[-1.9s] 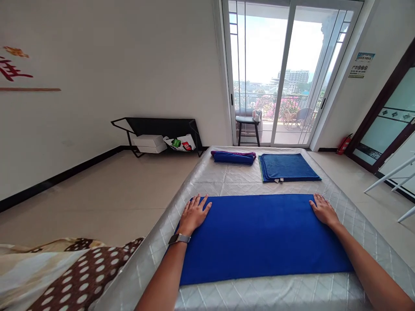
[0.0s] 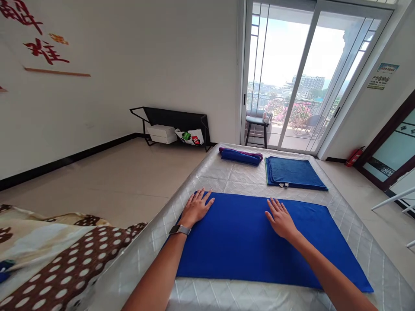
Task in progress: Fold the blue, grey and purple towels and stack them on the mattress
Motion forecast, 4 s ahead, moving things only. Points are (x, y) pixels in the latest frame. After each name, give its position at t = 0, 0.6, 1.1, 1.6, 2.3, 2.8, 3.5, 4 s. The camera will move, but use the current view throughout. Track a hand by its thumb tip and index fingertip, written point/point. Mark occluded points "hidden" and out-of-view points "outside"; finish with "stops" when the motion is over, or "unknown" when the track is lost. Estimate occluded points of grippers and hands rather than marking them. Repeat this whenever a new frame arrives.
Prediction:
left hand: (211, 199)/(210, 190) (212, 200)/(210, 190) (213, 199)/(211, 189) (212, 200)/(210, 190) (210, 200)/(208, 190) (219, 196)/(216, 187) (363, 299)/(367, 290) (333, 273)/(333, 271)
right hand: (266, 211)/(268, 200) (318, 211)/(320, 203) (305, 206)/(303, 197) (277, 209)/(279, 199) (316, 211)/(317, 203) (314, 211)/(315, 203) (326, 210)/(321, 206) (327, 208)/(323, 202)

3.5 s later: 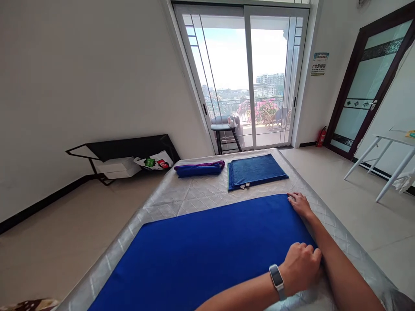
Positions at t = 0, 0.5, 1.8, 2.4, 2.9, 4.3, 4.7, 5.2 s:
royal blue towel: (219, 247) (214, 251) (186, 263) (170, 262) (150, 233) (206, 234) (207, 234) (206, 238)
left hand: (323, 272)/(326, 262) (291, 259)/(290, 258) outside outside outside (151, 285)/(159, 280) (143, 288)/(150, 282) (143, 294)/(151, 287)
right hand: (289, 196)/(286, 193) (286, 195)/(283, 190) (147, 224)/(144, 224) (153, 199)/(149, 199) (194, 164)/(202, 162) (216, 240)/(216, 229) (244, 268)/(246, 245) (257, 263)/(244, 255)

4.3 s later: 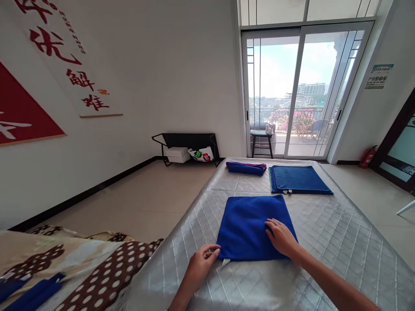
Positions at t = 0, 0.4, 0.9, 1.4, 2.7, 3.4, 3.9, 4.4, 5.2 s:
left hand: (221, 249)/(221, 249) (216, 250)/(215, 248) (215, 254)/(216, 252) (212, 260)/(213, 257) (230, 256)/(225, 235) (243, 245)/(238, 229) (265, 222)/(262, 210) (235, 216)/(229, 207) (277, 213)/(275, 204)
right hand: (267, 233)/(265, 224) (289, 267)/(288, 247) (302, 267)/(288, 256) (307, 275)/(293, 270) (280, 252)/(284, 235) (275, 224)/(281, 214) (276, 224)/(281, 214) (276, 218)/(281, 208) (277, 210)/(278, 201)

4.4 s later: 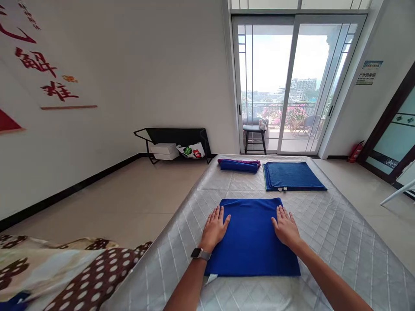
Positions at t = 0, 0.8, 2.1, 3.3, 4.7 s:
left hand: (228, 216)/(222, 207) (272, 211)/(270, 202) (264, 210)/(262, 201) (234, 206)/(229, 198) (244, 225)/(238, 212)
right hand: (272, 216)/(276, 206) (272, 207)/(273, 198) (272, 206)/(274, 198) (271, 206)/(274, 198) (272, 215)/(276, 205)

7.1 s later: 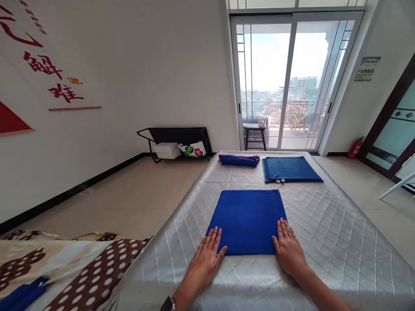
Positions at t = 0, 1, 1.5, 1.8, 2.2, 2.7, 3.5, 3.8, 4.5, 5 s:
left hand: (225, 247)/(223, 228) (253, 214)/(247, 203) (228, 214)/(219, 204) (233, 207)/(225, 198) (263, 203)/(263, 196) (226, 194)/(221, 188) (225, 210)/(219, 200) (243, 231)/(243, 216) (208, 261)/(216, 251) (205, 256)/(212, 251)
right hand: (272, 235)/(276, 220) (270, 217)/(275, 206) (269, 201)/(272, 192) (268, 196)/(272, 189) (270, 199)/(272, 190) (268, 197)/(272, 190) (269, 195)/(273, 188) (267, 223)/(271, 209) (287, 251)/(280, 250) (293, 247)/(287, 253)

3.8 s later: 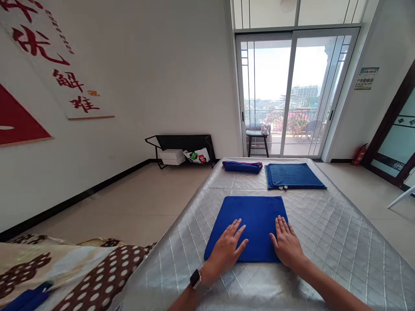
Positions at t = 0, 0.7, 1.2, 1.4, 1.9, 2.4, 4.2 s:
royal blue towel: (252, 226) (252, 226) (251, 226) (251, 226) (254, 225) (270, 228) (292, 175)
left hand: (246, 238)/(246, 223) (210, 269)/(219, 259) (208, 263)/(214, 258) (210, 261)/(215, 257) (208, 257)/(214, 254) unknown
right hand: (270, 231)/(273, 216) (291, 260)/(284, 259) (297, 256)/(291, 262) (298, 251)/(290, 254) (303, 240)/(294, 241) (344, 218)/(332, 208) (319, 184)/(318, 186)

